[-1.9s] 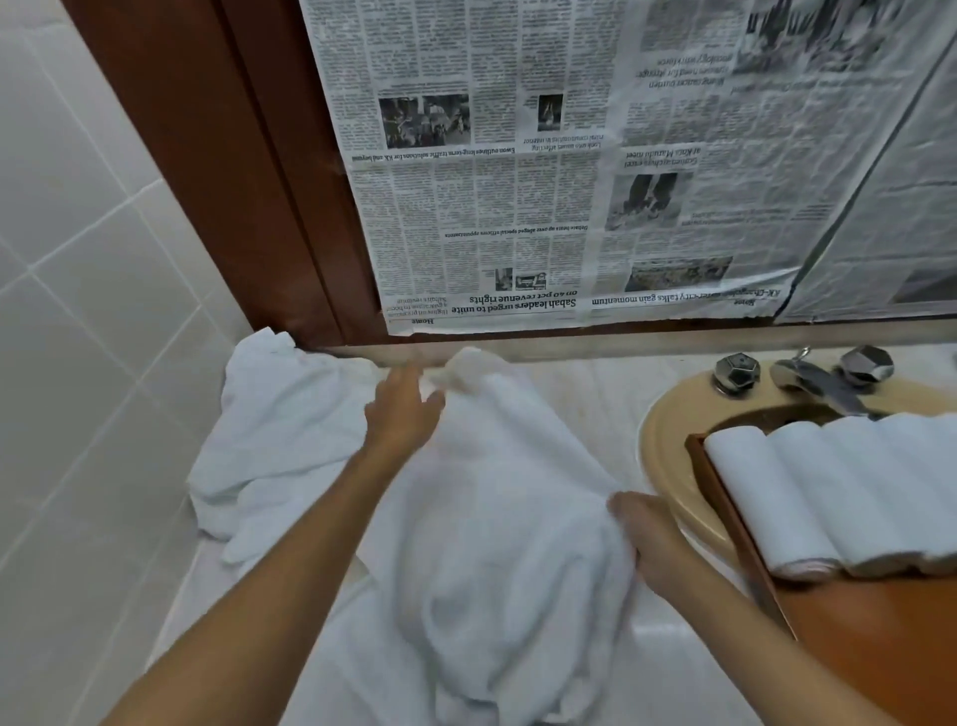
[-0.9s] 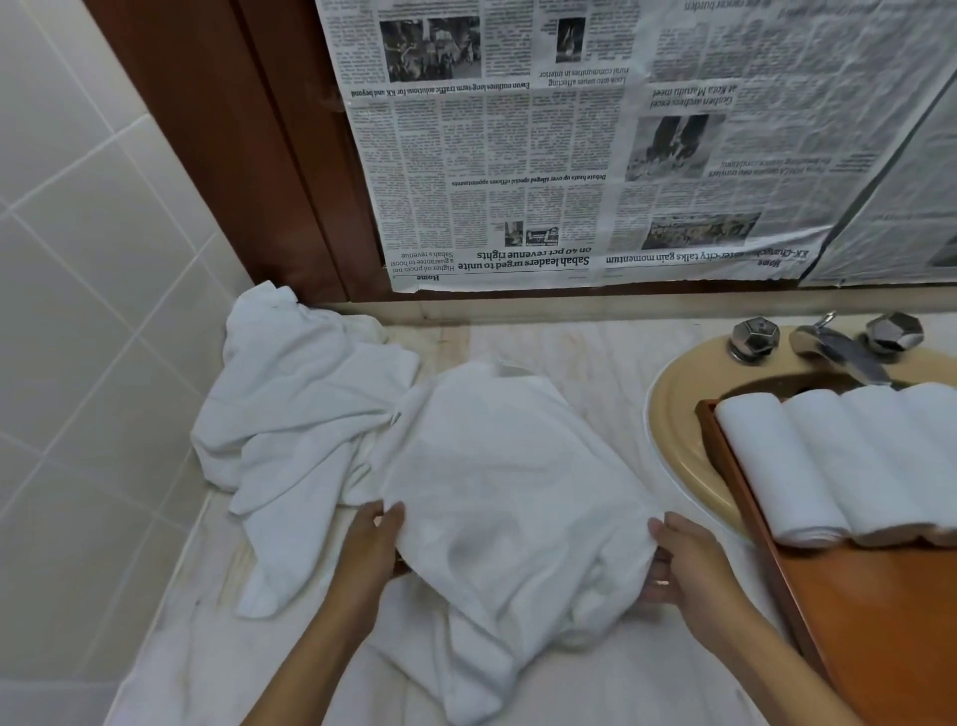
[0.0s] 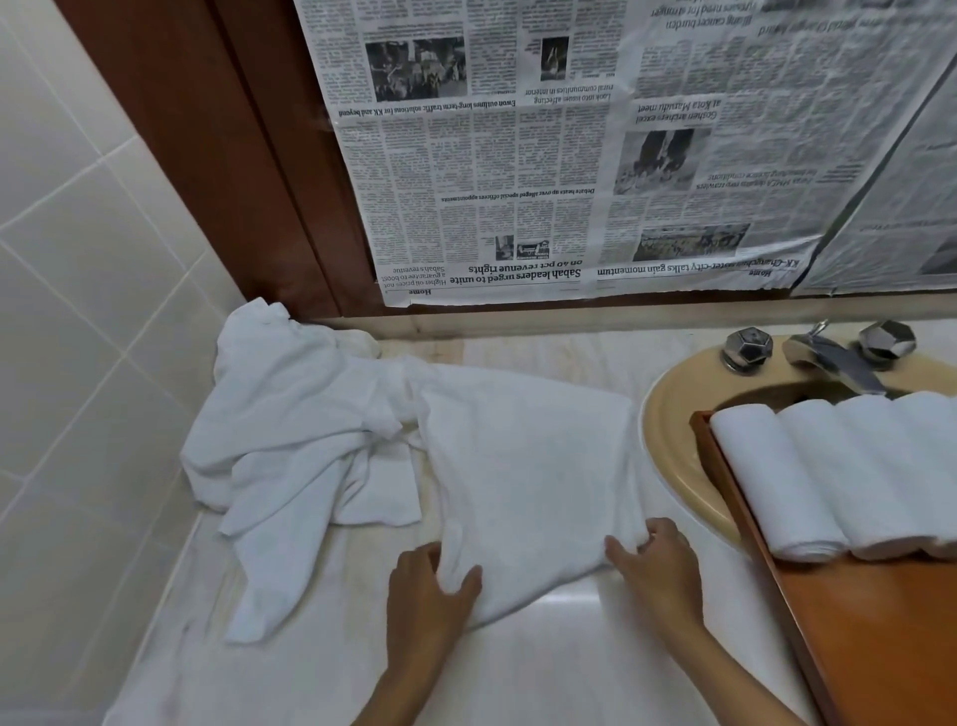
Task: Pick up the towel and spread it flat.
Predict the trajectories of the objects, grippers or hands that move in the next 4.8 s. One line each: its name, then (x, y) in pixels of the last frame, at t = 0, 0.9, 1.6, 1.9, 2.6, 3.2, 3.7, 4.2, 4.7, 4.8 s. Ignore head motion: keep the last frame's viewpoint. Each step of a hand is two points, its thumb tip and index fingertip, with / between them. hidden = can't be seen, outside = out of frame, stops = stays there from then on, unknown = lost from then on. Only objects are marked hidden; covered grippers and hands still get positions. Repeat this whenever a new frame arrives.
white hand towel: (528, 486) (527, 493) (528, 572) (529, 600) (522, 626) (542, 585) (544, 602) (542, 553) (529, 493) (538, 483)
left hand: (478, 572)/(446, 556) (387, 445)/(406, 459) (409, 566)/(392, 588) (411, 585)/(380, 604) (422, 542)/(392, 561) (423, 509)/(419, 517) (439, 519)/(403, 547) (443, 465)/(410, 478) (441, 401)/(440, 402) (438, 403)/(433, 385)
right hand: (609, 539)/(638, 536) (663, 455)/(651, 452) (651, 569)/(670, 568) (651, 573)/(675, 587) (628, 555)/(640, 571) (660, 538)/(692, 548) (636, 531)/(670, 551) (596, 434)/(624, 446) (617, 361)/(630, 379) (633, 355)/(637, 366)

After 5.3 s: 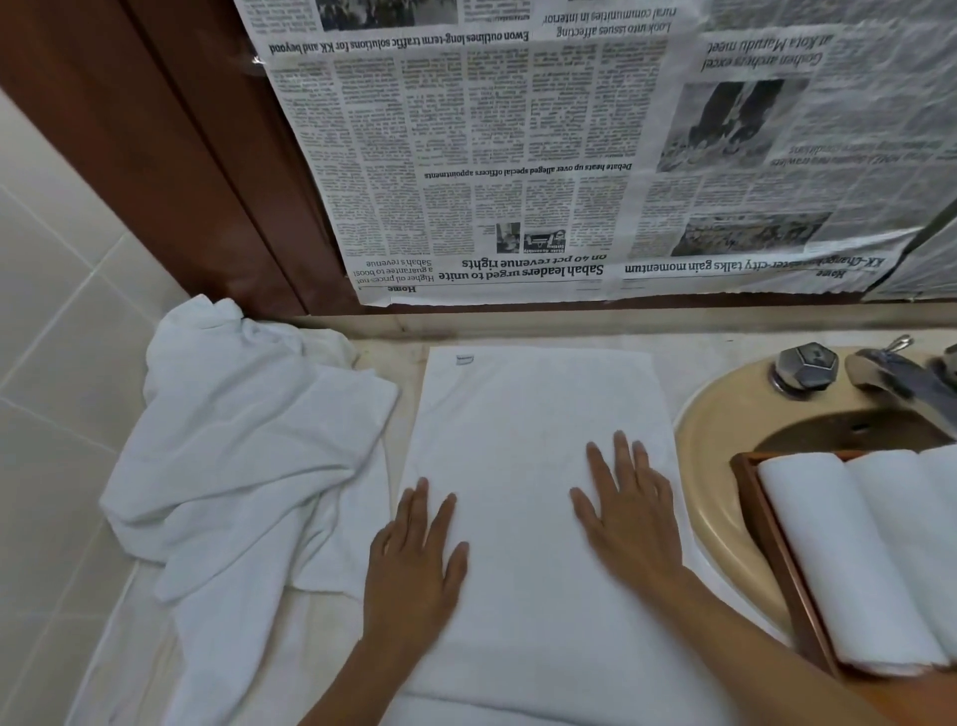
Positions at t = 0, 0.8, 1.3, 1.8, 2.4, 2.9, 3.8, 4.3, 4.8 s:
white hand towel: (531, 554) (534, 518) (535, 581) (544, 650) (544, 667) (548, 675) (534, 663) (544, 656) (556, 641)
left hand: (458, 547)/(449, 504) (454, 397)/(420, 369) (453, 613)/(439, 583) outside/(341, 708) outside outside (452, 712)/(434, 629) (445, 706)/(435, 644) (736, 684)/(714, 645)
right hand: (583, 489)/(598, 444) (598, 396)/(617, 364) (607, 608)/(635, 562) outside outside outside (656, 723)/(679, 651) (666, 684)/(672, 654) (665, 442)/(676, 440)

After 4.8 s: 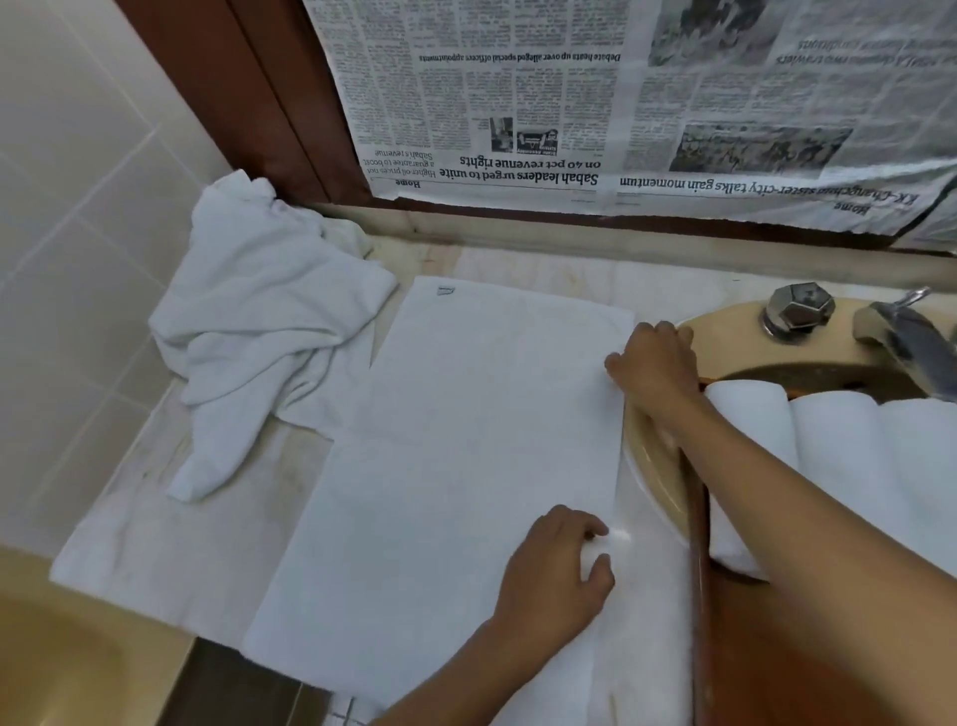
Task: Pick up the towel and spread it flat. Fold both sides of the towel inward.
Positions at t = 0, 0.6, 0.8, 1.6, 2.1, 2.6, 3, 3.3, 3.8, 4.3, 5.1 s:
white hand towel: (471, 494) (475, 488) (466, 488) (453, 475) (423, 459) (450, 412) (450, 406) (451, 409) (447, 415) (446, 416) (454, 424)
left hand: (607, 551)/(603, 522) (646, 573)/(609, 531) (641, 577)/(610, 540) (507, 472)/(509, 476) (347, 464)/(344, 466) (394, 354)/(398, 372) (395, 357)/(399, 384) (392, 360)/(392, 386) (397, 356)/(395, 376) (396, 354)/(394, 374) (416, 310)/(410, 314)
right hand: (621, 356)/(633, 355) (615, 338)/(613, 343) (618, 323)/(620, 320) (598, 300)/(604, 296) (441, 320)/(442, 317) (469, 300)/(490, 292) (491, 291)/(501, 302) (484, 291)/(494, 302) (418, 353)/(414, 330) (428, 335)/(441, 295) (441, 355)/(446, 323)

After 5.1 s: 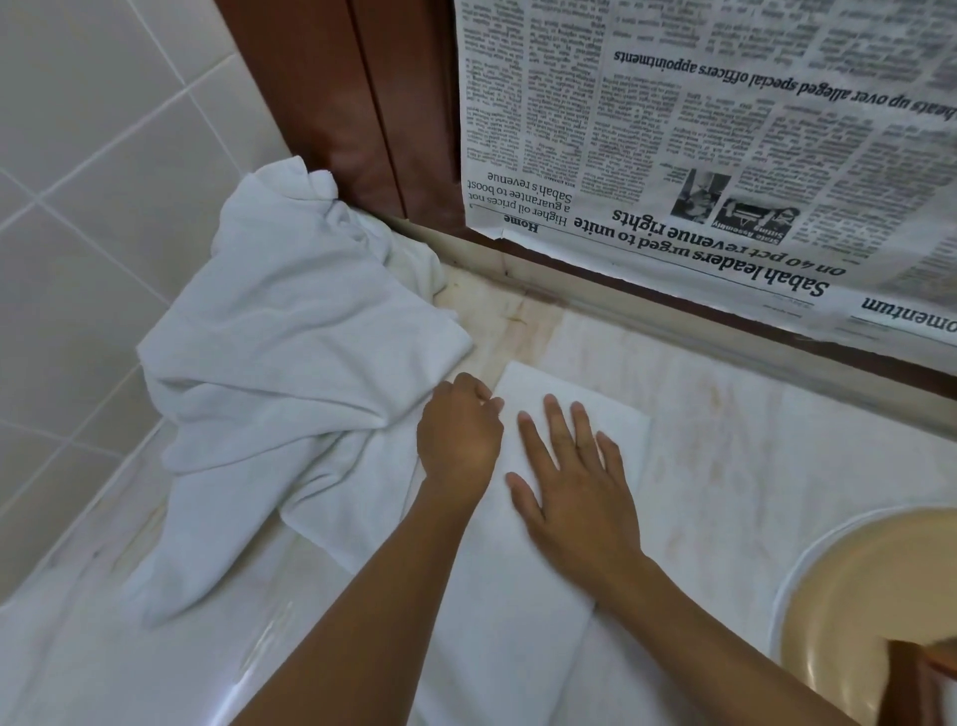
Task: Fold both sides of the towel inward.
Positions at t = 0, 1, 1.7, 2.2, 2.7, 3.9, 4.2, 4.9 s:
white hand towel: (516, 576) (466, 668) outside outside outside (502, 676) (482, 713) outside
left hand: (492, 392)/(482, 393) (396, 666)/(384, 663) outside outside (413, 639)/(406, 662) (403, 622)/(390, 654) (404, 650)/(397, 654) outside
right hand: (515, 471)/(529, 418) (457, 563)/(473, 488) (498, 581)/(539, 511) (495, 583)/(538, 512) (498, 592)/(524, 517) (508, 526)/(549, 461) (478, 667)/(519, 580) (468, 671)/(517, 573)

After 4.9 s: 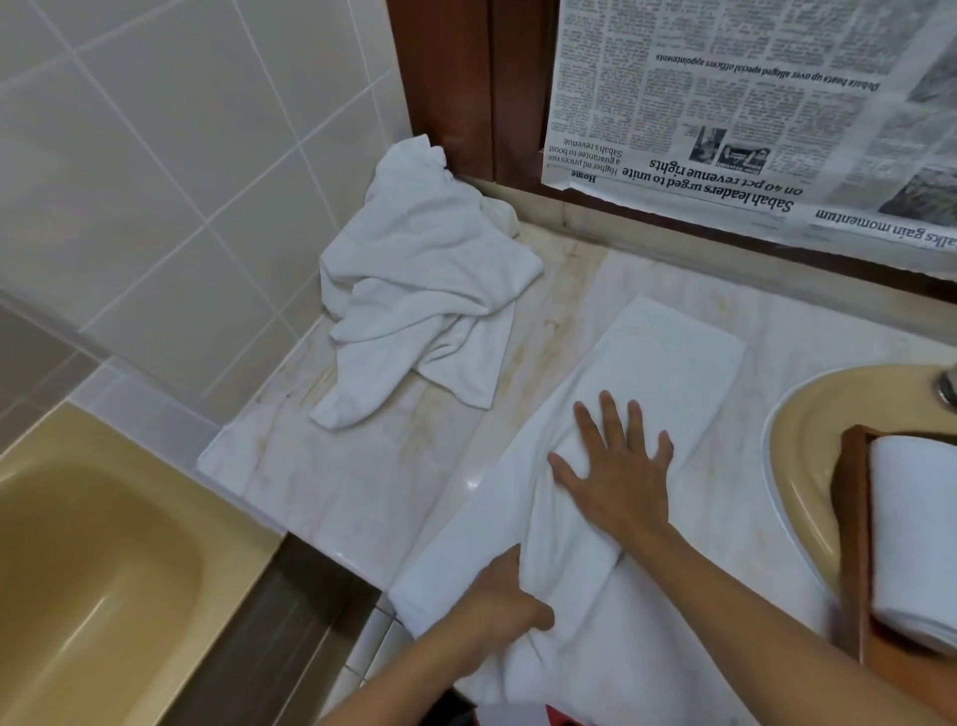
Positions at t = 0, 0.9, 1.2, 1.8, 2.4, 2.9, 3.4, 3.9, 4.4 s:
white hand towel: (565, 509) (560, 515) (554, 514) (566, 502) (575, 476) (569, 466) (559, 465) (555, 465) (547, 467)
left hand: (561, 626)/(549, 563) (511, 488)/(487, 479) (487, 449)/(481, 465) (534, 499)/(526, 455) (548, 479)/(531, 433) (525, 489)/(510, 466) (513, 517)/(511, 486) (509, 589)/(521, 496) (391, 579)/(413, 563)
right hand: (557, 453)/(585, 402) (558, 455)/(584, 404) (558, 455)/(584, 403) (559, 455)/(583, 405) (581, 401)/(595, 357) (584, 443)/(588, 399) (543, 456)/(558, 413) (558, 429)/(575, 388) (557, 429)/(575, 392)

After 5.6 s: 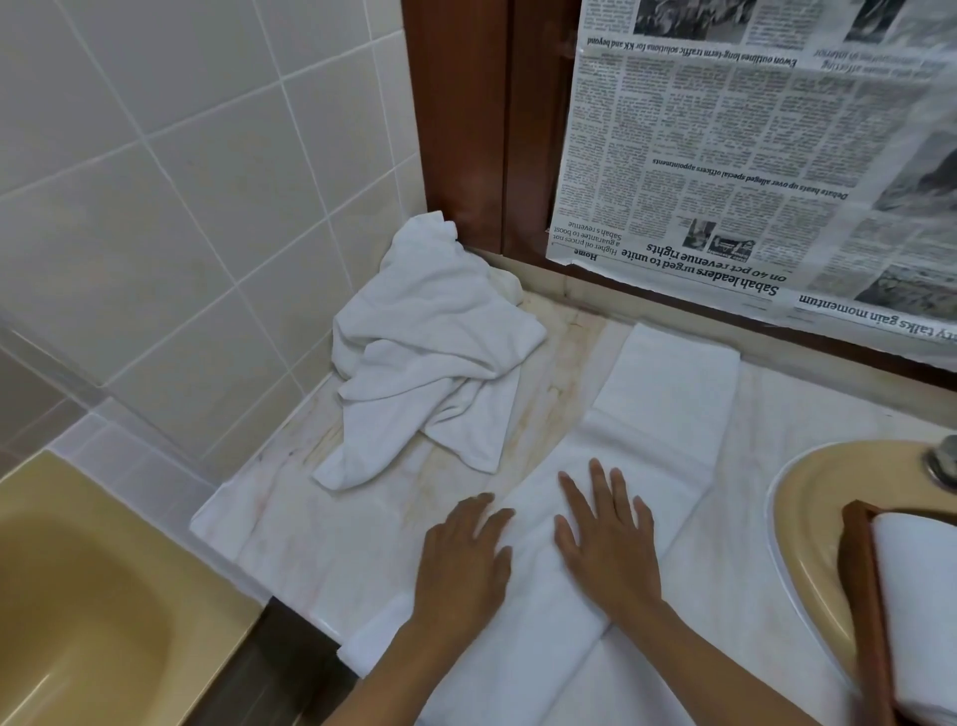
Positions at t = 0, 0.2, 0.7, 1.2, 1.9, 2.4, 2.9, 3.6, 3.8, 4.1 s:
white hand towel: (576, 531) (574, 526) (578, 525) (581, 531) (590, 535) (594, 529) (597, 515) (581, 503) stops
left hand: (505, 552)/(503, 522) (518, 561)/(511, 518) (469, 610)/(491, 540) (502, 598)/(495, 549) (511, 673)/(500, 537) (501, 711)/(499, 537) (540, 556)/(514, 476) (433, 615)/(428, 577) (428, 621)/(426, 571) (442, 610)/(428, 571)
right hand: (563, 519)/(568, 479) (566, 531)/(562, 484) (553, 526)/(563, 480) (558, 522)/(567, 481) (519, 561)/(535, 505) (521, 603)/(562, 542) (558, 513)/(595, 463) (568, 505)/(600, 468) (515, 565)/(545, 526) (523, 581)/(549, 528)

